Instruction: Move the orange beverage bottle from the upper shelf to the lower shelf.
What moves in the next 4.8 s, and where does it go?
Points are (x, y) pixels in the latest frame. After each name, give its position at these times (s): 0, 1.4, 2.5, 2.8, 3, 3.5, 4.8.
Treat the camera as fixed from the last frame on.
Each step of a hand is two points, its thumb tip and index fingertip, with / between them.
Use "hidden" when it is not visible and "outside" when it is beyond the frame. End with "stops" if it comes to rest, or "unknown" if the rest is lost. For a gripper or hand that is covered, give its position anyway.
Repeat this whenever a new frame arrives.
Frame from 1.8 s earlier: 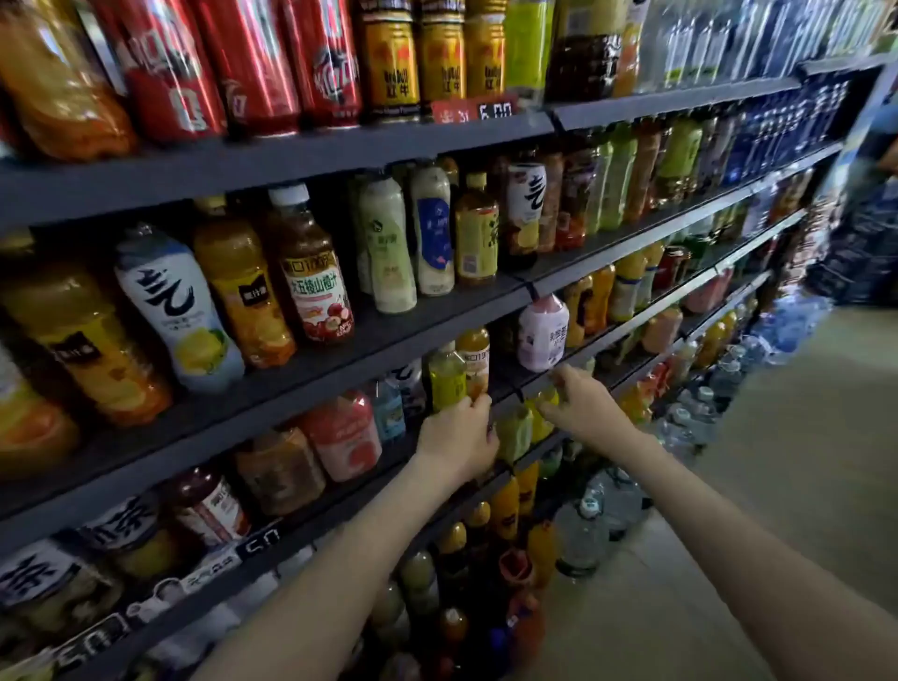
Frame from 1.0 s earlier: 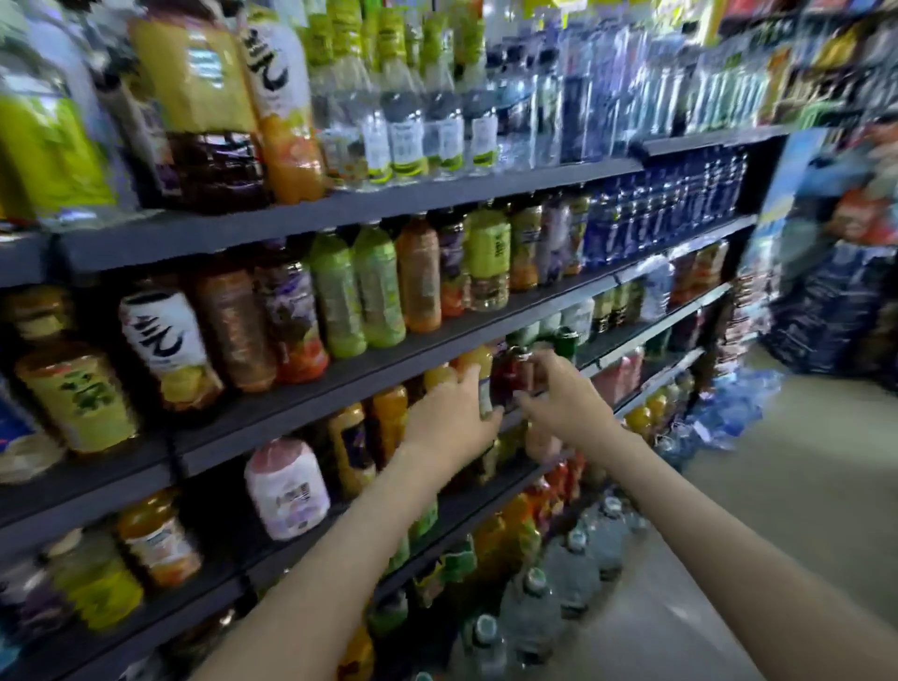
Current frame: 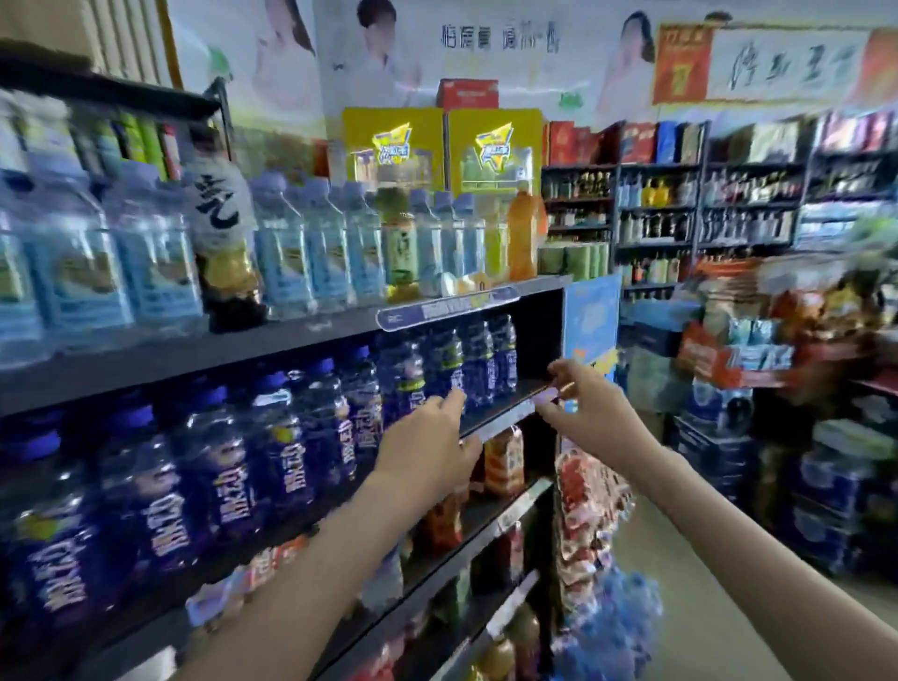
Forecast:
orange tea bottle with white cap: (523, 234) (558, 230) outside hidden hidden hidden hidden
left hand: (482, 423)/(465, 381) (574, 253)/(549, 241) outside unknown
right hand: (536, 402)/(546, 374) (554, 255)/(557, 245) outside unknown

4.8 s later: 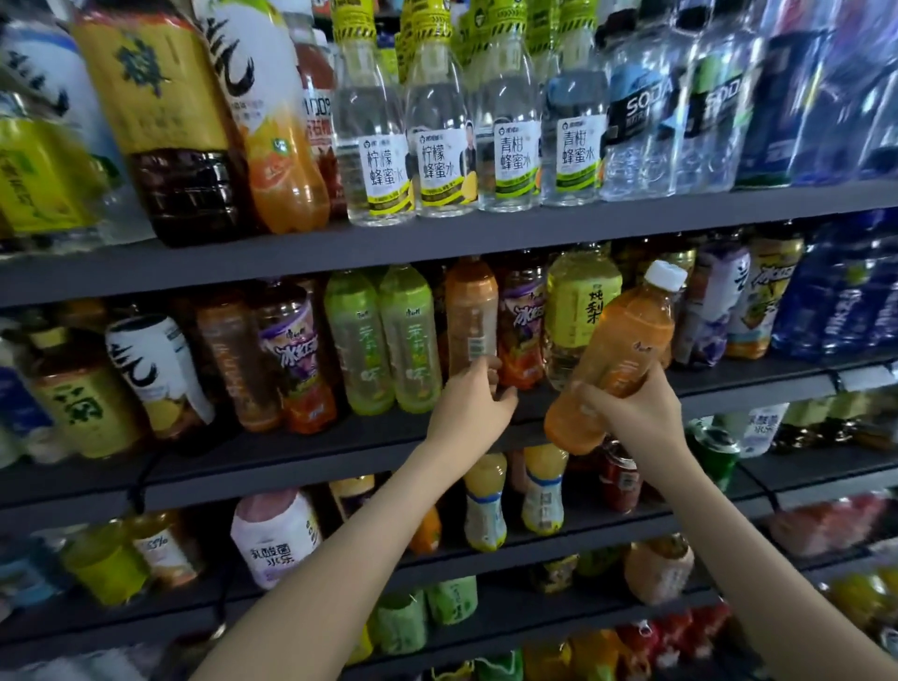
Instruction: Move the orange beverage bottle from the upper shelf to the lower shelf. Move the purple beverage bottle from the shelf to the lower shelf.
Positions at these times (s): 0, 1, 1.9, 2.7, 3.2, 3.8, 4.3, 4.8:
orange tea bottle with white cap: (615, 362) (340, 417) (339, 369) (305, 353) stops
iced tea bottle with purple cap and label: (295, 358) (285, 343) (237, 381) (175, 402) (228, 475) (555, 481) (708, 377) (687, 323)
left hand: (515, 382)/(499, 358) (294, 401)/(241, 343) (252, 432)/(221, 411) (183, 445)/(169, 407) (237, 521)/(236, 484) (568, 544)/(546, 487) (594, 407)/(552, 364) (619, 345)/(543, 306)
right hand: (574, 384)/(610, 359) (303, 445)/(350, 412) (306, 404)/(361, 363) (305, 392)/(340, 358) (186, 489)/(238, 454) (517, 514)/(546, 471) (676, 398)/(696, 373) (660, 345)/(683, 322)

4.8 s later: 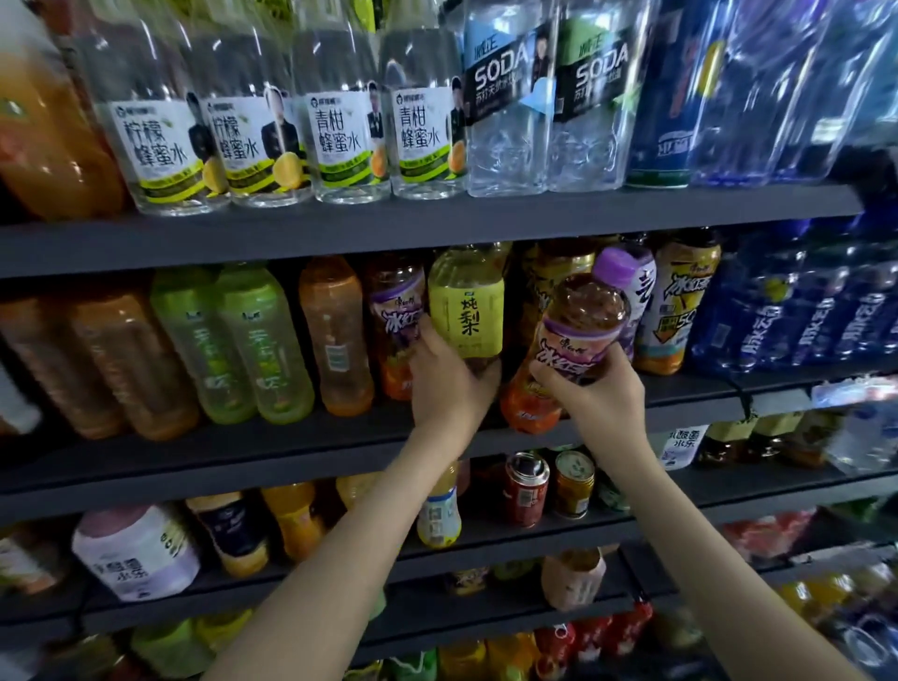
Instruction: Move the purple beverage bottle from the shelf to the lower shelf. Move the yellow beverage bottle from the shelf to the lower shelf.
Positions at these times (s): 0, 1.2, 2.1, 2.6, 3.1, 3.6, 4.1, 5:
iced tea bottle with purple cap and label: (568, 341) (506, 333) (447, 330) stops
large pear drink bottle with yellow-green label: (467, 306) (357, 359) (440, 402) (718, 544) outside (845, 505) (823, 476) (807, 484)
large pink drink bottle with white label: (681, 445) (681, 445) (681, 445) (681, 445) (681, 445) (681, 445) (676, 413) (702, 480)
left hand: (503, 359)/(423, 310) (426, 388)/(312, 375) (494, 441)/(412, 388) (754, 574)/(711, 526) outside (869, 545)/(797, 483) (711, 431)/(654, 399) (746, 494)/(680, 472)
right hand: (534, 366)/(565, 340) (486, 351)/(518, 326) (412, 446)/(461, 379) (724, 541)/(697, 511) outside (831, 497)/(864, 483) (812, 481)/(845, 463) (792, 491)/(839, 470)

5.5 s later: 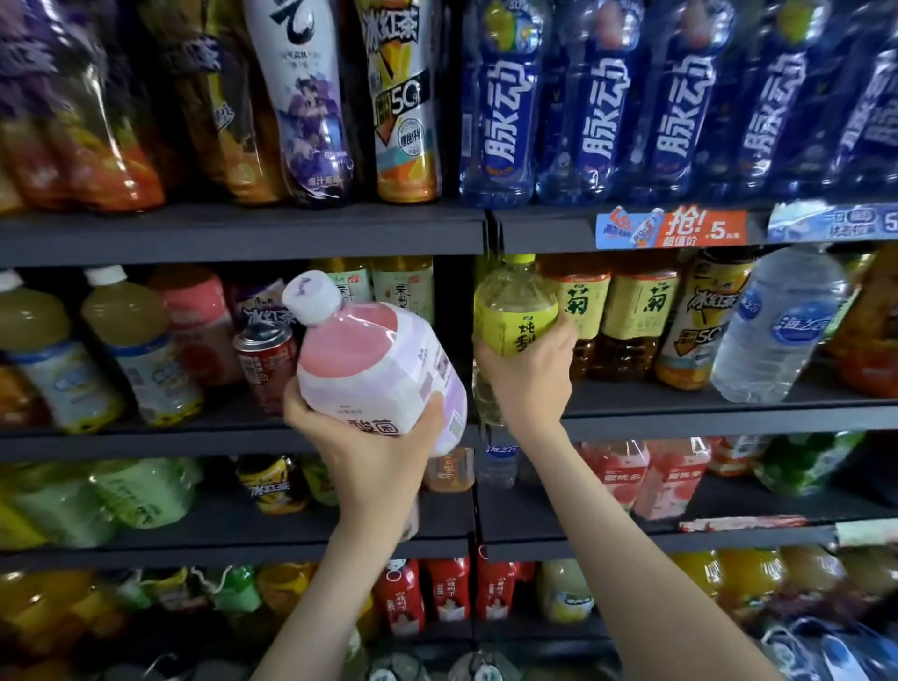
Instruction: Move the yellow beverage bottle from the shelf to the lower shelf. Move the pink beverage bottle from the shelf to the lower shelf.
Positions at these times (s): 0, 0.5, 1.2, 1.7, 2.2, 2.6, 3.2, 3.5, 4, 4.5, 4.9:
large pear drink bottle with yellow-green label: (515, 334) (507, 315) (501, 323) stops
large pink drink bottle with white label: (382, 372) (369, 372) (373, 466) outside outside outside (113, 552) (172, 510) (203, 477) (207, 467) (33, 469)
left hand: (443, 400)/(315, 367) (423, 398)/(303, 362) (453, 506)/(325, 415) outside outside outside (52, 589)/(40, 519) (128, 527)/(92, 469) (148, 518)/(126, 471) (130, 529)/(127, 473) outside
right hand: (472, 333)/(556, 308) (493, 376)/(519, 309) (345, 503)/(405, 427) outside outside outside (82, 565)/(177, 521) (148, 514)/(209, 489) (187, 507)/(216, 477) (190, 505)/(219, 459) outside/(25, 495)

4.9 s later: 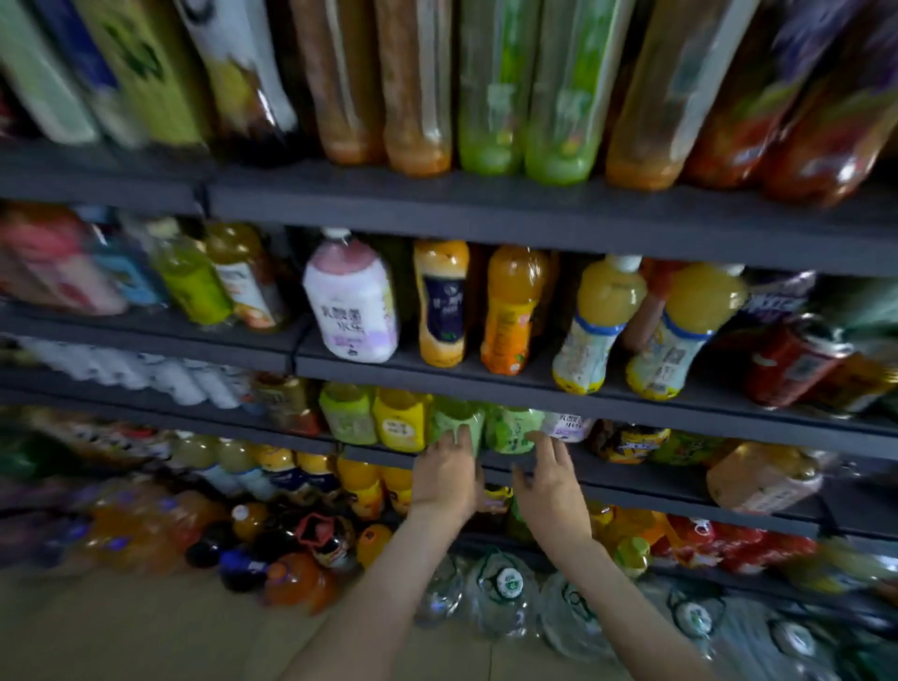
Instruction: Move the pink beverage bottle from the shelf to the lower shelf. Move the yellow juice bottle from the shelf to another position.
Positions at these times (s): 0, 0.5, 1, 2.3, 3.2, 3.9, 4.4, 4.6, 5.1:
yellow juice bottle with blue label and white cap: (598, 326) (598, 326) (596, 336) outside outside outside outside outside outside
left hand: (478, 460)/(464, 415) (474, 426)/(454, 375) (465, 444)/(463, 419) outside outside outside outside outside outside
right hand: (518, 469)/(528, 438) (566, 376)/(606, 356) (572, 337)/(614, 326) outside outside outside outside outside outside

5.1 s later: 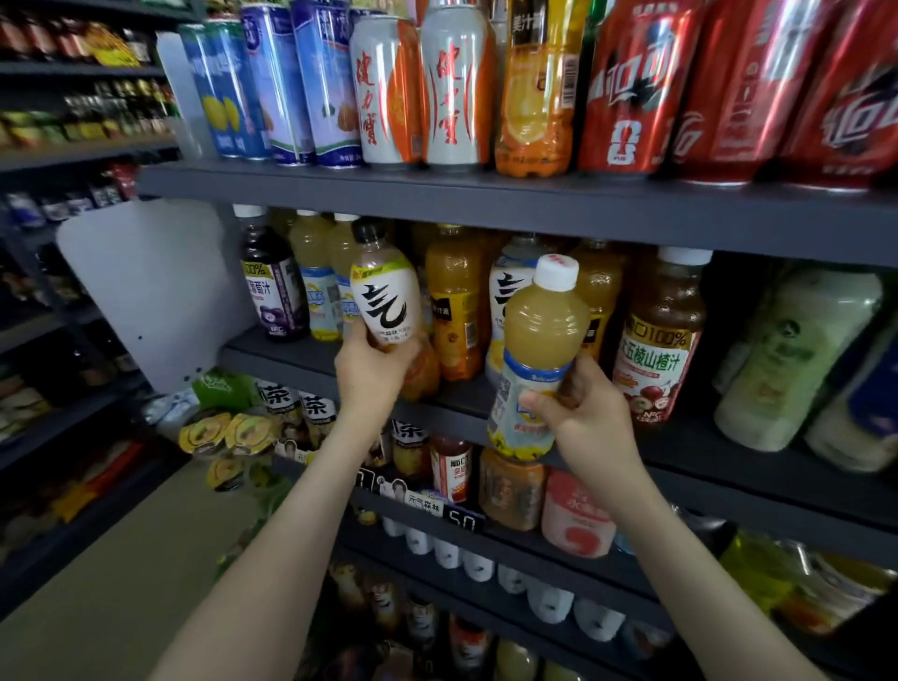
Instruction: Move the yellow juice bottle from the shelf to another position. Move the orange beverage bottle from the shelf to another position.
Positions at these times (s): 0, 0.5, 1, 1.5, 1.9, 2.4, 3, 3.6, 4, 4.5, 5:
yellow juice bottle with blue label and white cap: (536, 361) (461, 338) (408, 307) (411, 286) (398, 288) stops
orange soda bottle with white label and black cap: (391, 312) (337, 296) (334, 300) (342, 310) (381, 333) (590, 472) (694, 587) (703, 645) (861, 667) outside outside
left hand: (419, 331)/(385, 315) (348, 345)/(350, 314) (332, 358)/(338, 314) (340, 357)/(340, 320) (382, 382)/(383, 342) (584, 533)/(593, 483) (692, 644)/(688, 583) outside/(675, 611) (723, 612)/(726, 584) outside/(857, 635) (816, 641)/(772, 573)
right hand: (518, 394)/(536, 348) (442, 365)/(461, 326) (384, 342)/(425, 304) (404, 341)/(424, 287) (388, 350)/(405, 321) (561, 494)/(596, 453) (645, 599)/(688, 560) (658, 646)/(691, 621) (805, 659)/(842, 633) outside outside

